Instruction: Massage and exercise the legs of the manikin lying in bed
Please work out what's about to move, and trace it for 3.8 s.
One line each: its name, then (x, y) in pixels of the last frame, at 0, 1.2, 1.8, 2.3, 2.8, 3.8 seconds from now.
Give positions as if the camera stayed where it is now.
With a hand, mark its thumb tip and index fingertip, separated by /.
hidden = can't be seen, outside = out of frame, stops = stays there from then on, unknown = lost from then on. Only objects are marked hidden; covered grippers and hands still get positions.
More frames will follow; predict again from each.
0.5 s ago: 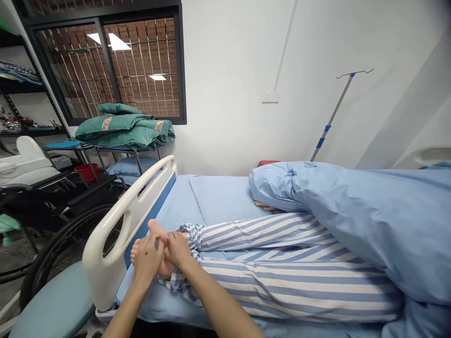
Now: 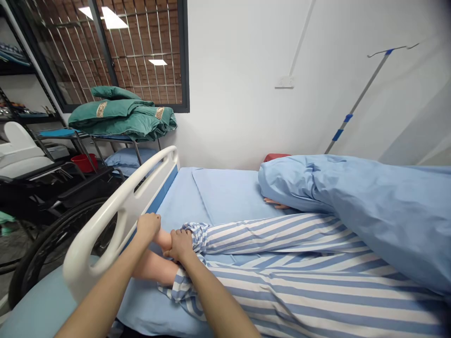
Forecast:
manikin's right foot: (160, 237) (160, 244) (162, 243) (159, 249) (162, 244) (159, 244)
left hand: (157, 220)/(156, 222) (156, 223)/(154, 223) (160, 219)/(157, 222) (153, 225)/(153, 226) (160, 224)/(159, 223) (152, 229)/(149, 221)

